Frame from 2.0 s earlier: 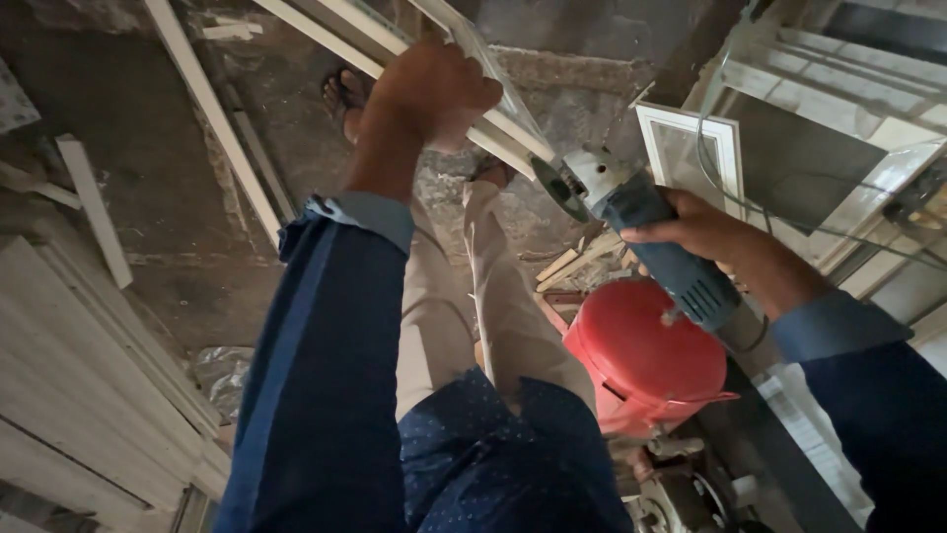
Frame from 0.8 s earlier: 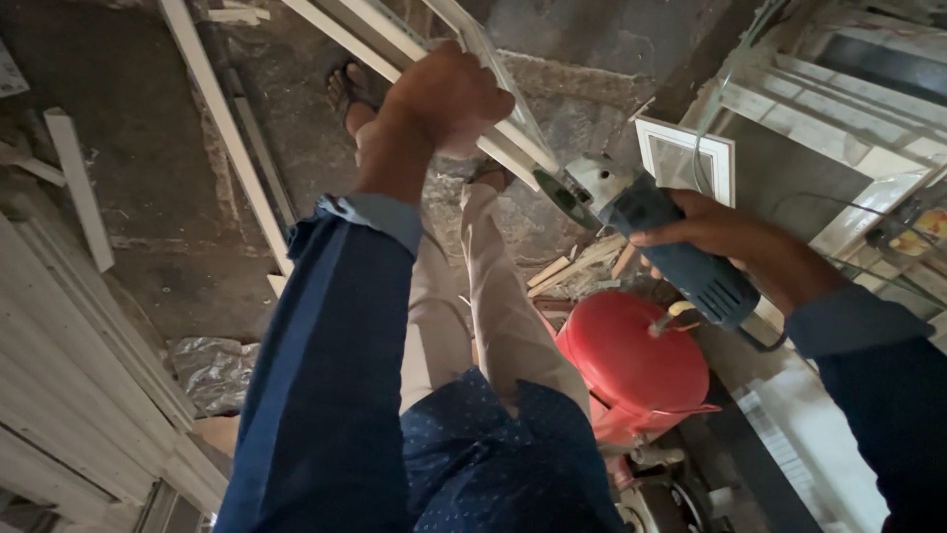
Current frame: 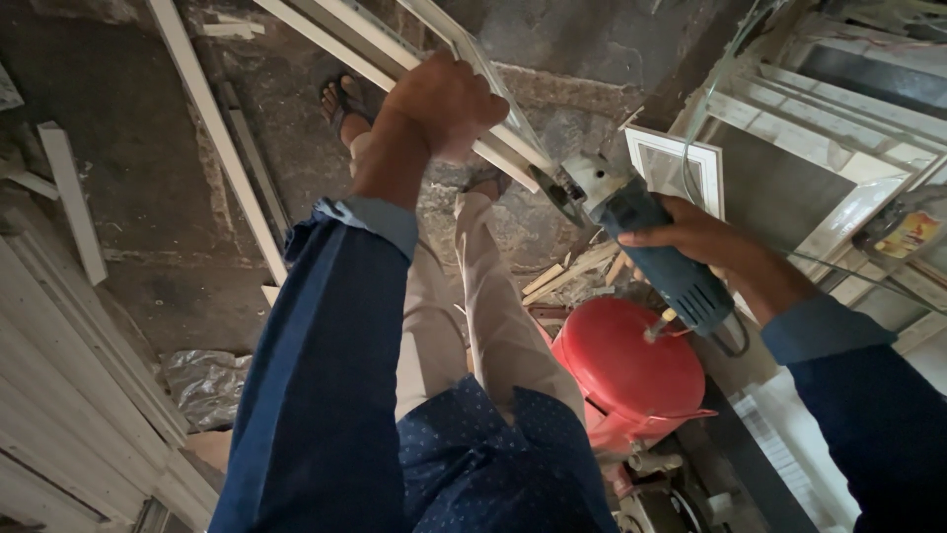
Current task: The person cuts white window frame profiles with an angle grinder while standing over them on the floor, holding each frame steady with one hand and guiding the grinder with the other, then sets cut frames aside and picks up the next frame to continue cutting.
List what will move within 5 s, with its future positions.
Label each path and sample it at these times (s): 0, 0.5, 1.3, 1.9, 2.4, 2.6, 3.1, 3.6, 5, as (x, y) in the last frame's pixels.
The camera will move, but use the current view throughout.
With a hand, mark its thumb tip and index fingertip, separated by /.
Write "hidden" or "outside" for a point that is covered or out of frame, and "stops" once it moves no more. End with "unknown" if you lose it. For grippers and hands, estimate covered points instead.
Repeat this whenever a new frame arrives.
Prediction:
angle grinder: (642, 234) (641, 232) (655, 231) (695, 330) (717, 415) (709, 393) (672, 420) outside (606, 489)
white window frame: (414, 62) (408, 62) (410, 68) (385, 49) (290, 30) (232, 6) outside outside (477, 97)
left hand: (462, 140)/(481, 118) (461, 139)/(472, 119) (457, 142)/(475, 121) (480, 139)/(493, 107) (430, 157)/(449, 120) (336, 125)/(338, 74) outside (86, 5)/outside (472, 132)/(522, 98)
right hand: (627, 241)/(624, 227) (629, 238)/(622, 222) (642, 239)/(636, 225) (682, 322)/(670, 328) (716, 402)/(695, 388) (705, 373)/(686, 374) (672, 408)/(651, 413) (616, 522)/(595, 520) (605, 476)/(604, 452)

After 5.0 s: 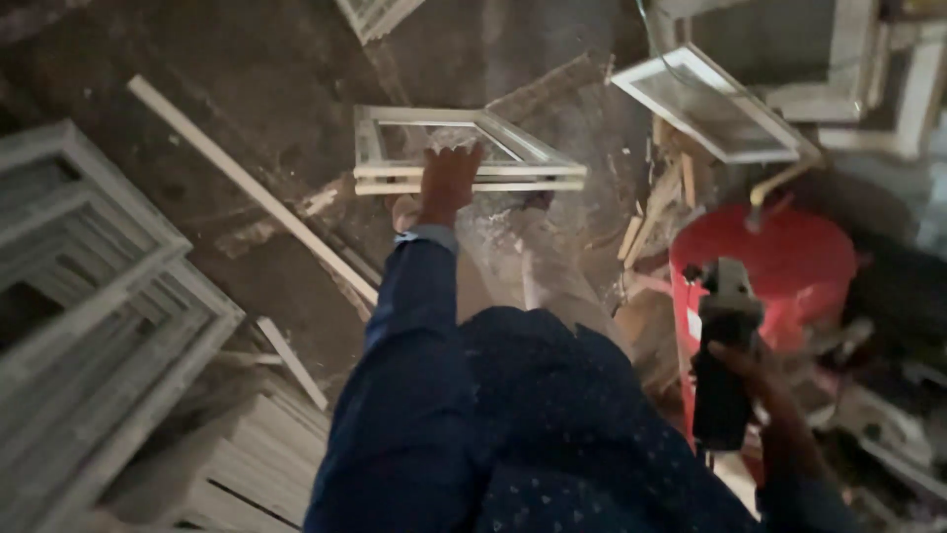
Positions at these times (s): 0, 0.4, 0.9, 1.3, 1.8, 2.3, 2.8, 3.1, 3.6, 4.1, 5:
angle grinder: (724, 352) (730, 263) (619, 212) (607, 206) (568, 191) (573, 191) (576, 191) (576, 175) (587, 157) (582, 177) (588, 144)
white window frame: (459, 148) (411, 135) (424, 129) (413, 127) (412, 128) (411, 124) (410, 122) (408, 125) (406, 124) (409, 125) (413, 128)
left hand: (469, 170)/(485, 129) (429, 158)/(439, 121) (486, 137)/(481, 110) (457, 159)/(454, 106) (458, 160)/(446, 125) (456, 159)/(441, 121) (458, 153)/(443, 113) (457, 156)/(443, 118) (455, 157)/(440, 115) (463, 154)/(443, 127) (465, 155)/(448, 125)
right hand: (713, 341)/(709, 327) (719, 270)/(713, 252) (611, 224)/(616, 207) (596, 212)/(599, 196) (555, 204)/(564, 184) (559, 205)/(570, 184) (560, 202)/(576, 183) (561, 197)/(589, 172) (575, 182)/(593, 145) (570, 190)/(577, 170) (579, 171)/(609, 139)

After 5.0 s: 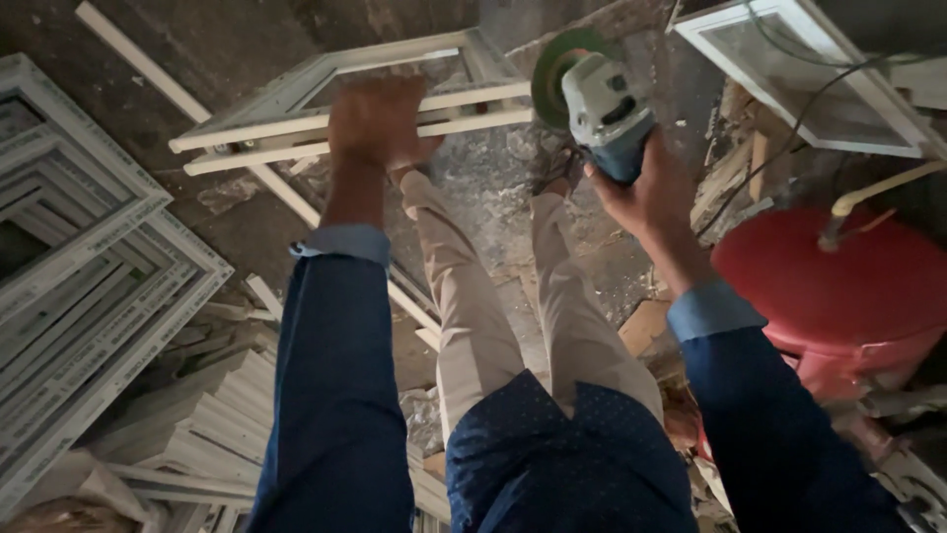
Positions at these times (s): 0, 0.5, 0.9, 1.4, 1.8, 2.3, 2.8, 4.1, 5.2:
angle grinder: (607, 133) (595, 172) (599, 197) (586, 215) (602, 202) (619, 162) (653, 145) (685, 160) (711, 142)
white window frame: (367, 96) (365, 98) (364, 99) (365, 99) (365, 101) (368, 100) (368, 104) (395, 130) (401, 124)
left hand: (437, 136)/(415, 94) (432, 139)/(421, 87) (436, 142)/(420, 90) (436, 140)/(418, 91) (439, 141)/(419, 90) (442, 146)/(419, 87) (440, 146)/(424, 96) (457, 167)/(455, 137) (458, 167)/(458, 137)
right hand: (588, 170)/(637, 130) (578, 195)/(593, 158) (587, 203)/(583, 188) (573, 222)/(575, 205) (582, 219)/(598, 191) (592, 196)/(637, 160) (630, 173)/(666, 124) (670, 177)/(669, 154) (695, 165)/(693, 143)

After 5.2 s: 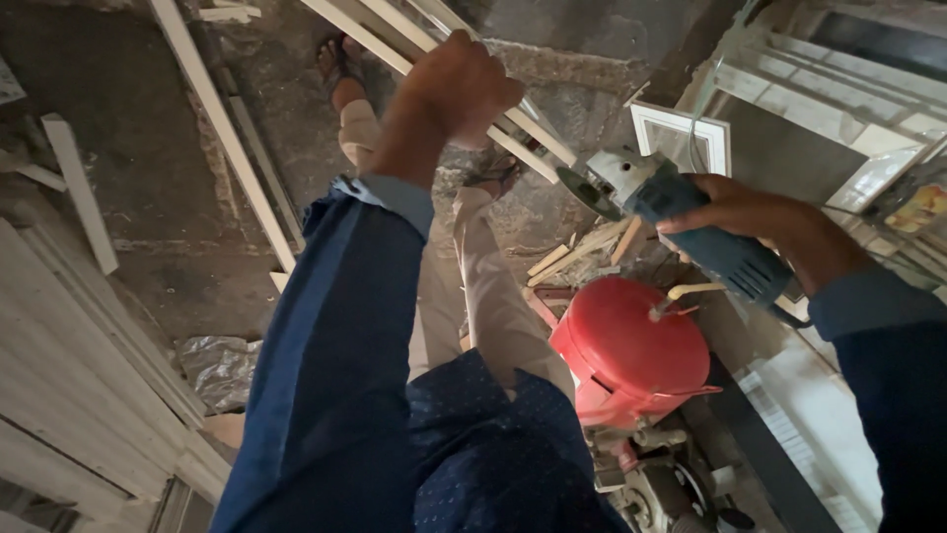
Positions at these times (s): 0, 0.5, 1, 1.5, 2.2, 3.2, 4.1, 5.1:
angle grinder: (681, 219) (680, 219) (668, 212) (665, 213) (674, 219) (673, 218) (681, 313) (627, 292)
white window frame: (436, 52) (434, 53) (431, 54) (429, 52) (430, 56) (427, 61) (357, 33) outside
left hand: (471, 129)/(488, 102) (472, 123)/(491, 100) (473, 127)/(492, 101) (470, 131)/(488, 105) (472, 133)/(488, 102) (474, 135)/(486, 108) (423, 118)/(442, 76) outside
right hand: (668, 231)/(661, 212) (664, 233)/(658, 213) (654, 226)/(649, 208) (654, 227)/(647, 206) (663, 227)/(655, 211) (660, 226)/(656, 211) (667, 316)/(663, 302) (615, 292)/(618, 278)

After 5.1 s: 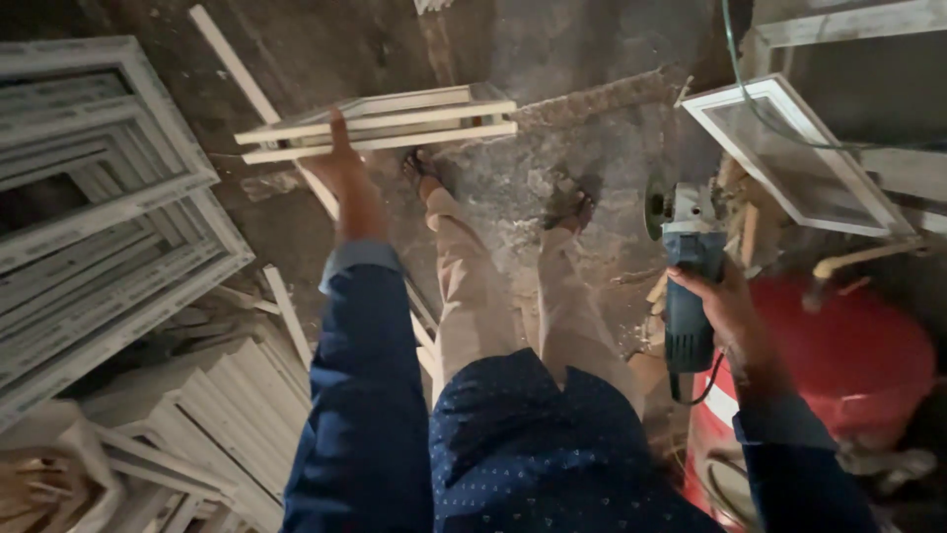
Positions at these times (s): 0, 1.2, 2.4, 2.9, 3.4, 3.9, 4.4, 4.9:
angle grinder: (690, 269) (545, 210) (553, 192) (565, 198) (578, 189) (583, 195) (583, 189) (564, 234)
left hand: (328, 96)/(290, 112) (432, 173)/(432, 121) (433, 162)/(427, 126) (436, 170)/(425, 132) stops
right hand: (673, 273)/(677, 260) (521, 234)/(550, 210) (532, 211)/(557, 181) (542, 218)/(574, 184) (556, 212)/(597, 181) (558, 219)/(600, 196) (560, 216)/(597, 196) (551, 243)/(558, 225)

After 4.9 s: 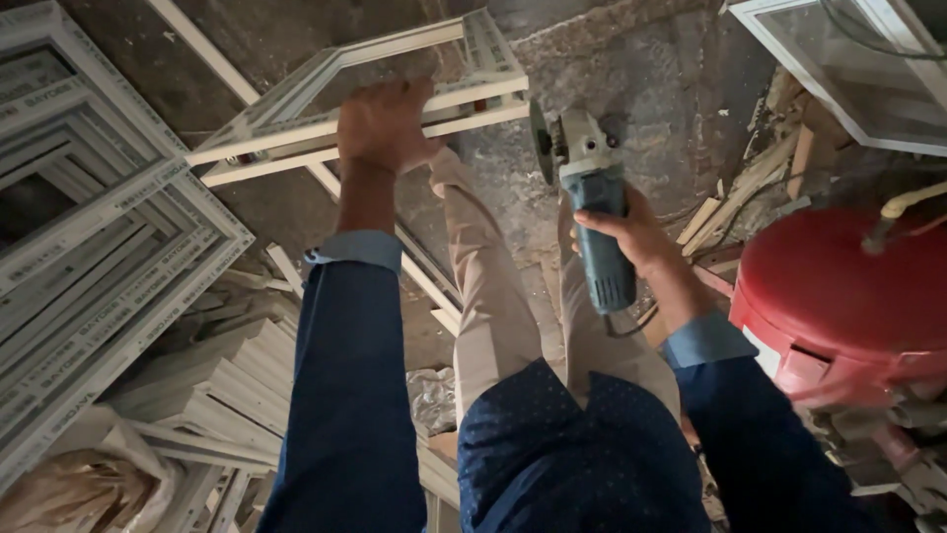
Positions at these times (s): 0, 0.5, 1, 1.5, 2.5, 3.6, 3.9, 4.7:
angle grinder: (595, 204) (605, 188) (626, 164) (766, 113) (758, 55) (797, 41) (770, 39) (744, 50)
white window frame: (374, 95) (376, 93) (373, 99) (368, 101) (423, 116) stops
left hand: (439, 138)/(425, 87) (436, 138)/(423, 92) (446, 141)/(429, 99) (467, 118)/(457, 84) (478, 120)/(480, 105) (476, 119)/(474, 108) (479, 124)/(475, 109) (480, 128)/(474, 111)
right hand: (580, 218)/(586, 192) (593, 200)/(598, 175) (615, 185)/(623, 148) (743, 137)/(740, 107) (715, 87)/(719, 59) (758, 78)/(751, 39) (732, 74)/(735, 44) (708, 82)/(705, 53)

